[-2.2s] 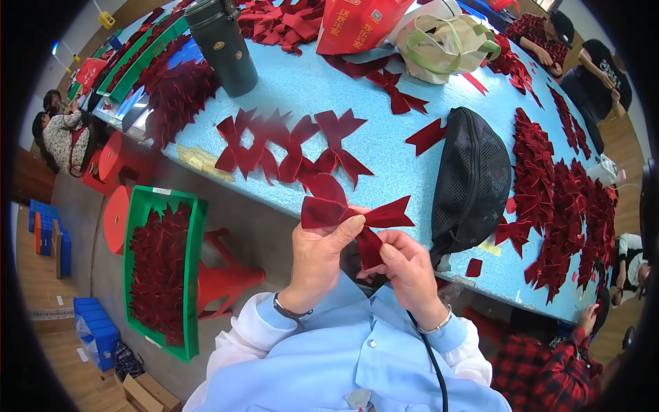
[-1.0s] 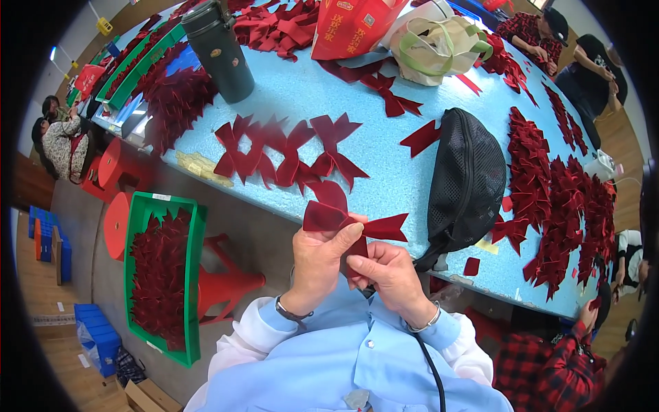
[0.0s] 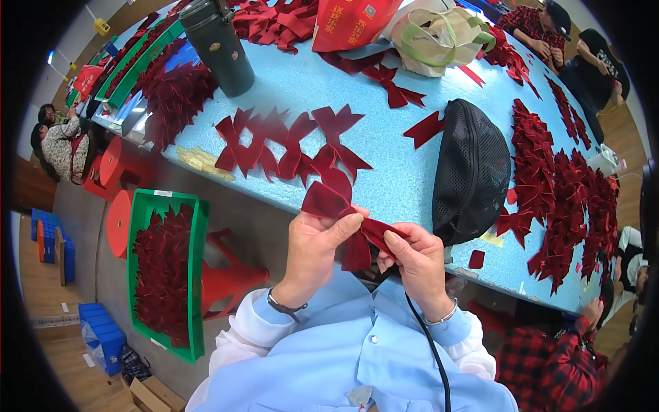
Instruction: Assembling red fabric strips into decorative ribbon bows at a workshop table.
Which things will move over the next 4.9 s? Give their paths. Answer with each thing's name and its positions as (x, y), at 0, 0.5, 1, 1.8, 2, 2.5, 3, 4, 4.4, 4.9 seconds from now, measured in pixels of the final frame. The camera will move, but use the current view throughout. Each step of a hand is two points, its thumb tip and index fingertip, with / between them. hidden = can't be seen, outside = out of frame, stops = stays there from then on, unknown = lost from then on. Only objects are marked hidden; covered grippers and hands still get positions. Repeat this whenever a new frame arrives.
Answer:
dark red velvet ribbon bow: (354, 219) (359, 206) (364, 198) (414, 245) (409, 247) (388, 232) (380, 234) (381, 228) (381, 229) (373, 221)
left hand: (357, 217)/(356, 206) (367, 203)/(363, 187) (374, 197)/(370, 180) (417, 251)/(425, 231) (415, 254)/(422, 241) (396, 239)/(400, 230) (388, 235)/(393, 225) (387, 230)/(391, 220) (387, 230)/(390, 221) (380, 220)/(383, 212)
right hand: (391, 234)/(383, 231) (384, 243)/(380, 242) (382, 242)/(379, 243) (434, 217)/(425, 208) (429, 217)/(421, 210) (429, 206)/(426, 195) (388, 254)/(387, 257) (380, 254)/(384, 257) (379, 258)/(382, 257) (374, 264)/(371, 266)

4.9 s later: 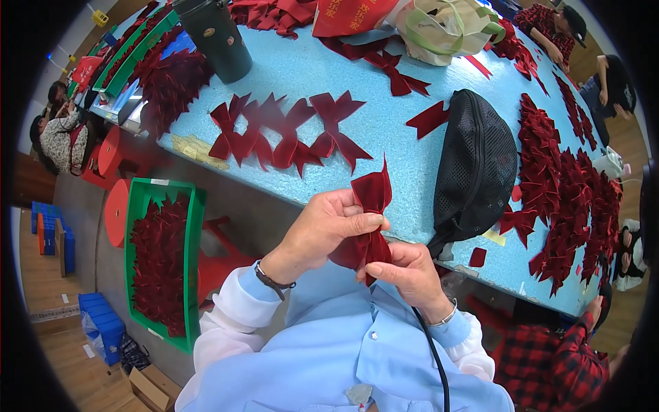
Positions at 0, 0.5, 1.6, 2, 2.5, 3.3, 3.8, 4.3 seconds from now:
dark red velvet ribbon bow: (371, 218) (372, 230) (382, 253) (382, 256) (385, 250) (379, 260) (385, 268) (386, 265)
left hand: (378, 218)/(382, 208) (376, 228)/(382, 220) (381, 263)/(386, 255) (380, 257)/(392, 246) (381, 245)/(391, 234) (381, 256)/(385, 253) (382, 277)/(371, 278) (390, 271)/(387, 272)
right hand: (370, 266)/(367, 267) (428, 255)/(431, 246) (404, 216)/(407, 210) (415, 236)/(422, 225) (415, 239)/(418, 230) (418, 228)/(425, 213) (384, 238)/(389, 236) (411, 227)/(412, 213)

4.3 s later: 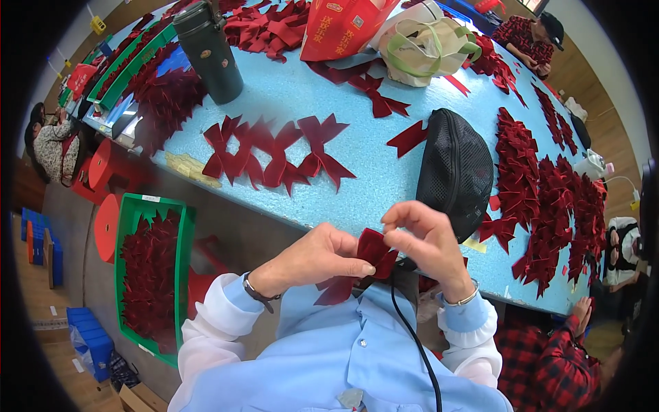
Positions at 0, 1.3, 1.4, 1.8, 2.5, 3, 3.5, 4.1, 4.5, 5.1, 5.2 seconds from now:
dark red velvet ribbon bow: (369, 265) (371, 255) (371, 253) (366, 254) (358, 244) (362, 260) (362, 265) (365, 253) (361, 217) (324, 225) (324, 222)
left hand: (372, 269)/(370, 271) (367, 252)/(368, 262) (366, 252)/(367, 261) (360, 252)/(360, 264) (356, 236)/(365, 236) (365, 251)/(364, 260) (364, 274)/(353, 281) (354, 254)/(360, 247) (335, 286)/(346, 267) (319, 224)/(328, 211) (321, 221)/(329, 211)
right hand: (388, 231)/(389, 220) (383, 222)/(381, 225) (384, 220)/(381, 224) (379, 221)/(376, 225) (376, 240)/(378, 227) (371, 238)/(373, 230) (362, 242)/(365, 236) (379, 222)/(376, 226) (401, 209)/(390, 210) (368, 214)/(363, 210) (367, 213)/(362, 210)

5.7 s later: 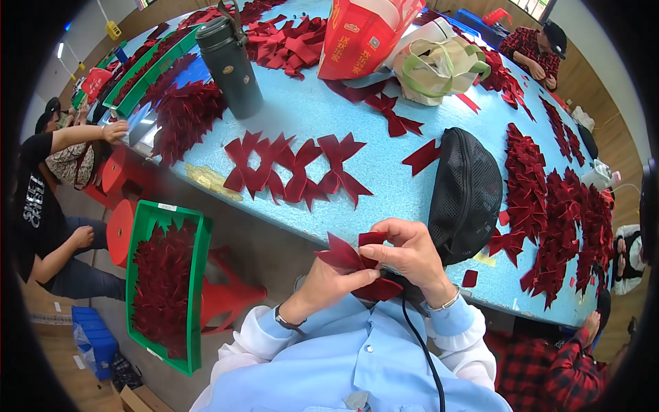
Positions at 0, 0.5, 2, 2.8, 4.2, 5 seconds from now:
dark red velvet ribbon bow: (367, 270) (354, 271) (366, 247) (364, 244) (358, 244) (356, 229)
left hand: (373, 269)/(376, 257) (354, 276)/(357, 269) (328, 218)/(330, 205) (334, 216)/(327, 207) (357, 256)/(360, 237) (344, 248)/(344, 228)
right hand: (368, 251)/(367, 237) (378, 232)/(378, 229) (365, 259)/(374, 257) (358, 258)/(365, 255) (358, 259)/(363, 255) (367, 245)/(371, 233)

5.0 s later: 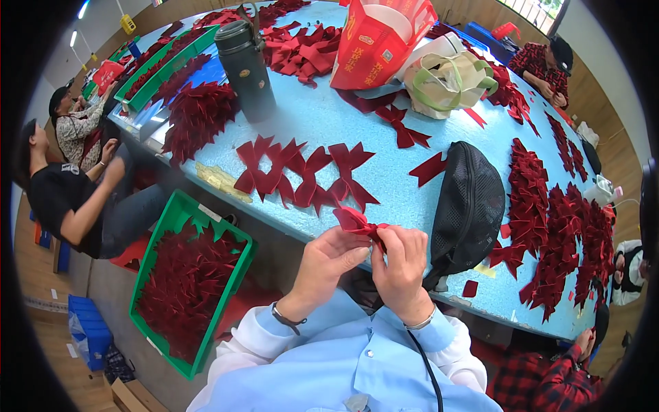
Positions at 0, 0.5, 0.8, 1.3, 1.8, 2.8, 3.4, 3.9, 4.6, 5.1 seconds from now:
dark red velvet ribbon bow: (366, 232) (354, 239) (348, 234) (232, 172) (239, 161) (245, 155) stops
dark red velvet ribbon bow: (506, 256) (506, 256) (506, 256) (506, 256) (506, 256) (506, 256) (526, 239) (476, 261) (434, 265) (433, 269)
left hand: (359, 245)/(359, 227) (343, 245)/(345, 225) (336, 240)/(338, 220) (205, 184)/(201, 171) (205, 161)/(213, 145) (507, 259)/(522, 257) (539, 290)/(549, 290) (527, 287)/(539, 257) (450, 251)/(449, 237) (453, 246)/(451, 233)
right hand: (380, 244)/(385, 232) (357, 268)/(361, 250) (374, 257)/(382, 241) (384, 276)/(384, 273) (374, 261)/(374, 261) (578, 261)/(579, 259) (570, 259)/(572, 251) (536, 258)/(527, 248) (482, 247)/(472, 227) (495, 243)/(494, 241)

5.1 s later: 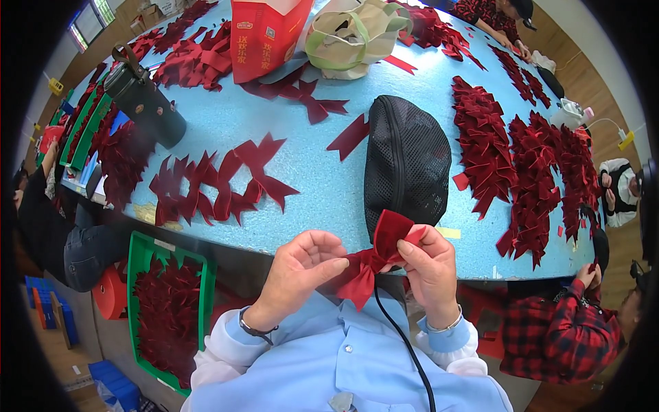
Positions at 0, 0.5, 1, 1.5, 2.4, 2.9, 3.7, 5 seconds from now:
dark red velvet ribbon bow: (375, 257) (335, 252) (336, 253) (341, 254) (344, 256) (352, 262) (354, 260) (363, 271)
left hand: (339, 261)/(336, 242) (299, 262)/(324, 243) (287, 254)/(314, 247) (302, 250)/(328, 247) (308, 265)/(327, 258) (316, 275)/(331, 269) (319, 275)/(332, 264) (287, 292)/(290, 261)
right hand: (404, 242)/(403, 239) (326, 310)/(324, 303) (377, 281)/(380, 260) (367, 277)/(372, 249) (365, 268)/(363, 250) (365, 264)/(365, 246) (373, 258)/(369, 241) (360, 272)/(351, 275)

